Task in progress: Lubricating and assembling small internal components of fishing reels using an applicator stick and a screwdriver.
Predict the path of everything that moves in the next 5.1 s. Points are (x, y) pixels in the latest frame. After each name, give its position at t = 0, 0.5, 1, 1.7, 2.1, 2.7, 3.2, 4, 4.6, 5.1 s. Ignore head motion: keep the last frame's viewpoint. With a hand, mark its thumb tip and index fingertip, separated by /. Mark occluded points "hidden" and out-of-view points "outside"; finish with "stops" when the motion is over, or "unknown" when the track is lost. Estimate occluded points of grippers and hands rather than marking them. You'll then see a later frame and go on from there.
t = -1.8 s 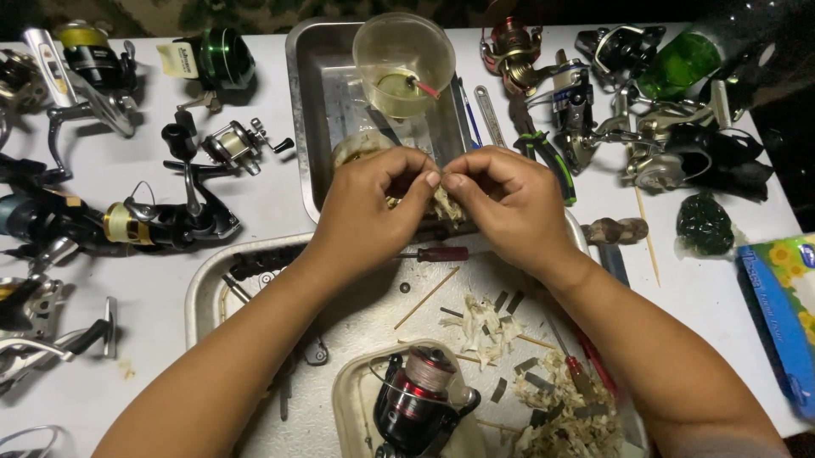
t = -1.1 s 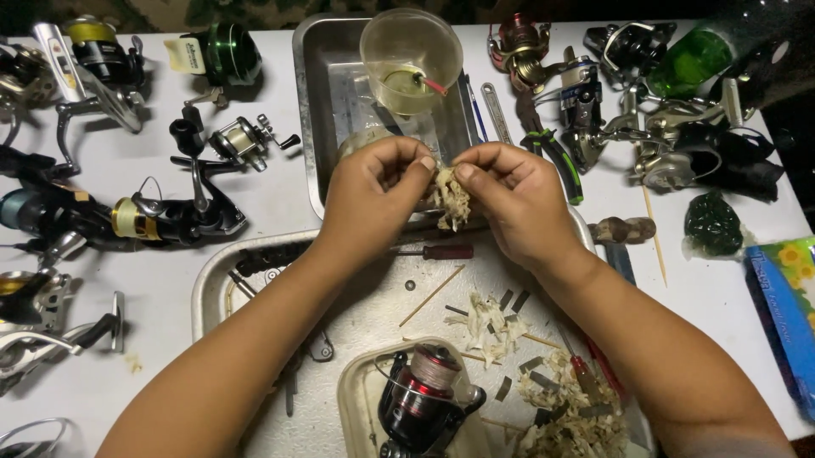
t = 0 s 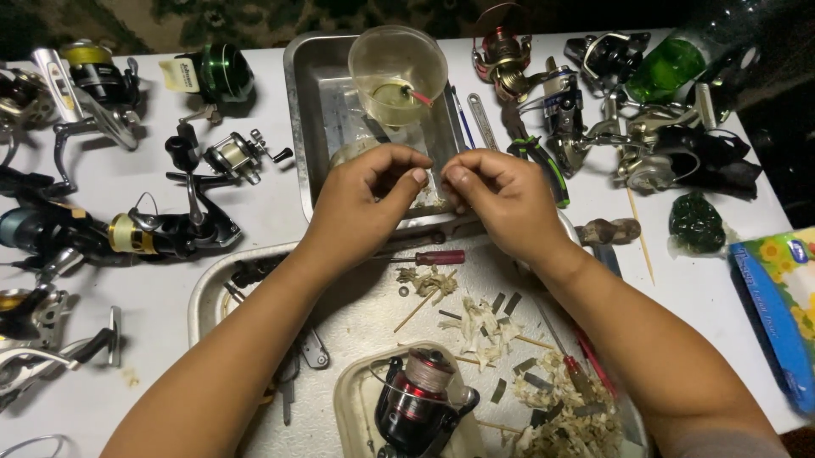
red-handled applicator brush: (420, 97) (420, 97) (420, 97) (416, 91) (433, 47) (444, 36) (486, 88) (472, 100) (481, 82) (442, 75)
tiny metal reel part: (429, 169) (433, 178) (435, 179) hidden hidden (389, 126) (390, 126) (392, 126) (393, 127) hidden
left hand: (418, 174)/(429, 163) (437, 185)/(439, 163) (432, 183)/(437, 164) (364, 124)/(366, 118) (398, 104)/(400, 92) (383, 133)/(387, 123) (395, 156)/(399, 131) (383, 143)/(384, 126) (385, 144)/(387, 130) (400, 158)/(407, 138)
right hand: (450, 167)/(440, 176) (450, 170)/(436, 185) (447, 172)/(436, 185) (417, 103)/(420, 65) (436, 43)/(432, 36) (445, 26)/(459, 47) (494, 87)/(522, 68) (478, 96)/(501, 82) (485, 80)/(507, 69) (477, 46)/(493, 47)

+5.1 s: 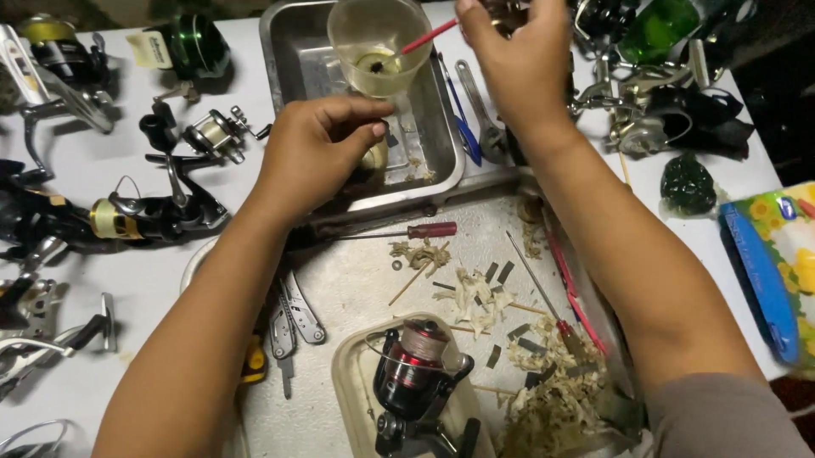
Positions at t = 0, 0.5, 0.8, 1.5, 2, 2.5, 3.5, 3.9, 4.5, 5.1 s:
crumpled white tissue piece: (476, 300) (476, 300) (476, 300) (456, 225) (437, 152) (421, 154) (421, 167) (433, 144) (424, 171) (425, 172)
left hand: (385, 129)/(392, 108) (413, 156)/(411, 150) (422, 161)/(416, 160) (427, 155)/(431, 140) (440, 159)/(439, 131) (423, 142)/(422, 125) (421, 152)/(428, 144) (435, 135)/(430, 123) (414, 191)/(418, 179) (428, 205)/(425, 201)
right hand: (461, 5)/(478, 6) (441, 257)/(435, 237) (441, 250)/(441, 244) (472, 215)/(469, 205) (441, 147)/(442, 137) (435, 143)/(428, 126) (433, 159)/(431, 140) (439, 124)/(434, 107) (439, 185)/(436, 185) (443, 186)/(445, 132)

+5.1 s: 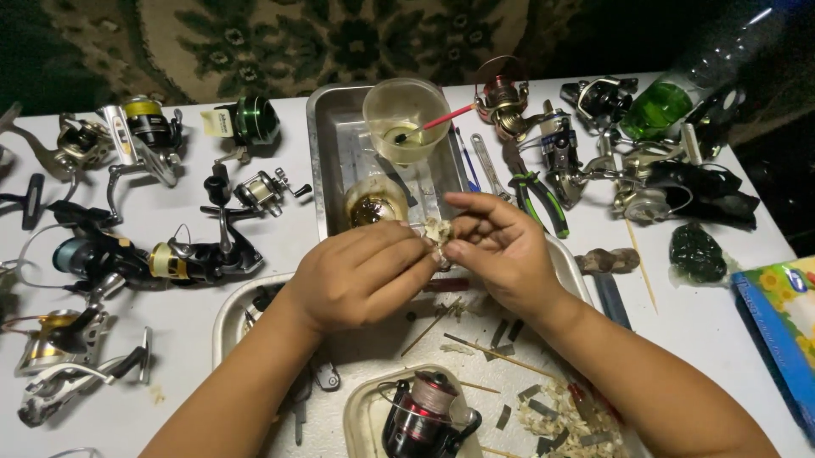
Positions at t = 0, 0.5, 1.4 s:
crumpled white tissue piece: (437, 235) (453, 229) (428, 224)
left hand: (437, 266)/(436, 262) (443, 250)/(444, 238) (424, 230)/(418, 188)
right hand: (454, 247)/(457, 201) (457, 232)/(454, 212) (436, 236)/(434, 217)

